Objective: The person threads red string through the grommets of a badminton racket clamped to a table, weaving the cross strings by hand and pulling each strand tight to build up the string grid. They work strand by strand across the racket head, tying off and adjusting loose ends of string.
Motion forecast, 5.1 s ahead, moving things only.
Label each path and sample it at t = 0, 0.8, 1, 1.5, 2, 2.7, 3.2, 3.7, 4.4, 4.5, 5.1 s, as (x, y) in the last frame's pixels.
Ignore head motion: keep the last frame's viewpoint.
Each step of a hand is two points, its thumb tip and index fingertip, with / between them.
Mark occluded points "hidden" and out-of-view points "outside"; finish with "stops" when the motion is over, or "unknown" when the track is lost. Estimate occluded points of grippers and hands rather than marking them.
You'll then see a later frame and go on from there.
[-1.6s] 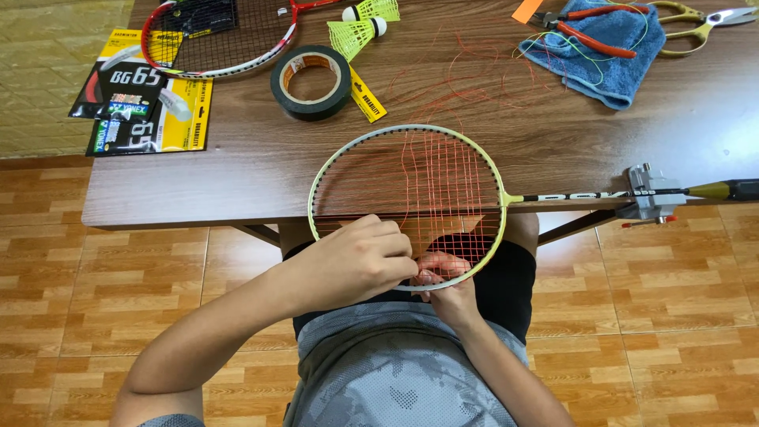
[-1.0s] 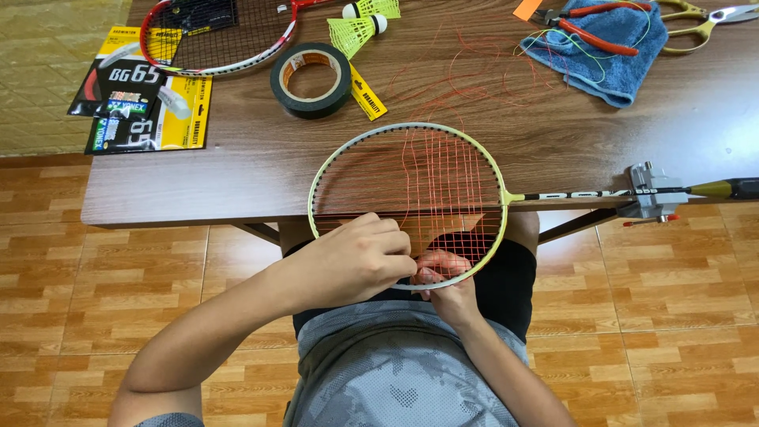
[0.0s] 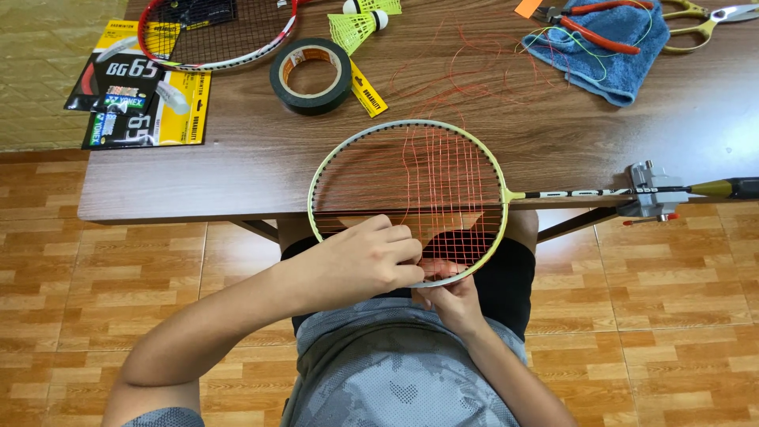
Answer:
red racket string: (416, 241) (418, 239) (418, 237) (416, 239) (419, 277) (422, 290) (426, 292) (429, 286) (421, 295) stops
left hand: (399, 281)/(408, 279) (402, 282)/(407, 276) (402, 277)/(408, 277) (405, 283)/(417, 278) (434, 348)/(425, 338) (371, 312)/(367, 310) (200, 255)/(204, 256) (80, 301)/(87, 305) (222, 239)/(224, 254) (286, 241)/(291, 253) (327, 246)/(334, 262)
right hand: (420, 285)/(418, 275) (424, 292)/(420, 280) (423, 294)/(419, 284) (422, 295)/(417, 301) (432, 346)/(432, 343) (455, 318)/(435, 308) (725, 413)/(691, 402) outside (469, 307)/(463, 295) (432, 310)/(430, 302) (427, 309)/(433, 316)

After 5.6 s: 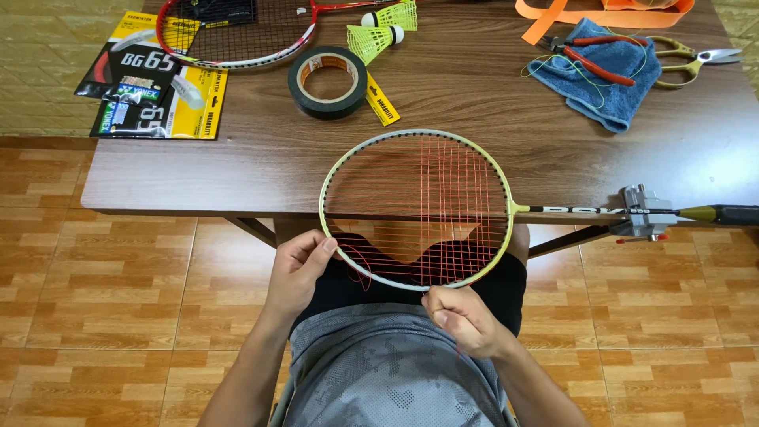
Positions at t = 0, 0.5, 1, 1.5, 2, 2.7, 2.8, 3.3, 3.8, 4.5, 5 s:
left hand: (332, 241)/(339, 256) (345, 236)/(328, 227) (424, 281)/(409, 272) (432, 278)/(424, 259) (433, 268)/(425, 244) (387, 315)/(357, 311) (390, 339)/(363, 331) (405, 353)/(385, 345) (378, 319)/(389, 319) (373, 307)/(390, 307) (392, 304)/(398, 303)
right hand: (438, 316)/(452, 320) (434, 321)/(444, 323) (432, 321)/(442, 322) (432, 321)/(443, 324) (432, 317)/(444, 321) (435, 330)/(446, 325) (456, 353)/(464, 330) (408, 359)/(410, 362) (422, 347)/(420, 353) (422, 339)/(420, 347) (433, 332)/(438, 344)

